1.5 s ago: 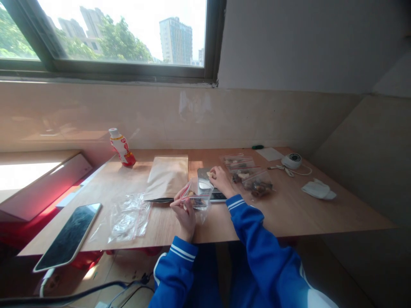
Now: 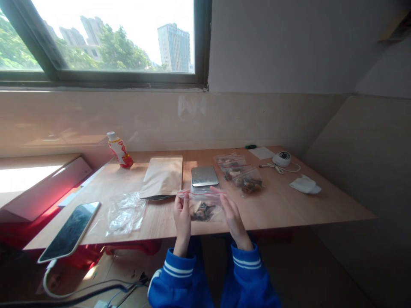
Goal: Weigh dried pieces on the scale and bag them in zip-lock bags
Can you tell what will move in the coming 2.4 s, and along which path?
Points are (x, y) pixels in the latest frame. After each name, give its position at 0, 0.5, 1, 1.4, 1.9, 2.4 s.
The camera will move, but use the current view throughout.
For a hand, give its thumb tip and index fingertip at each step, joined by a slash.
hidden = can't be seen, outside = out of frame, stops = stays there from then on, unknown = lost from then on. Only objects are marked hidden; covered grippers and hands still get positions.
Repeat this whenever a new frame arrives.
clear zip-lock bag with red seal: (204, 206) (209, 211) (215, 214) stops
left hand: (186, 194)/(187, 193) (186, 197)/(192, 203) (193, 198)/(195, 200) (191, 199)/(193, 198) (194, 199)/(195, 197) (192, 202)/(191, 201)
right hand: (221, 195)/(211, 188) (230, 195)/(219, 192) (237, 196)/(231, 201) (238, 202)/(230, 202) (245, 197)/(236, 198) (245, 199)/(240, 198)

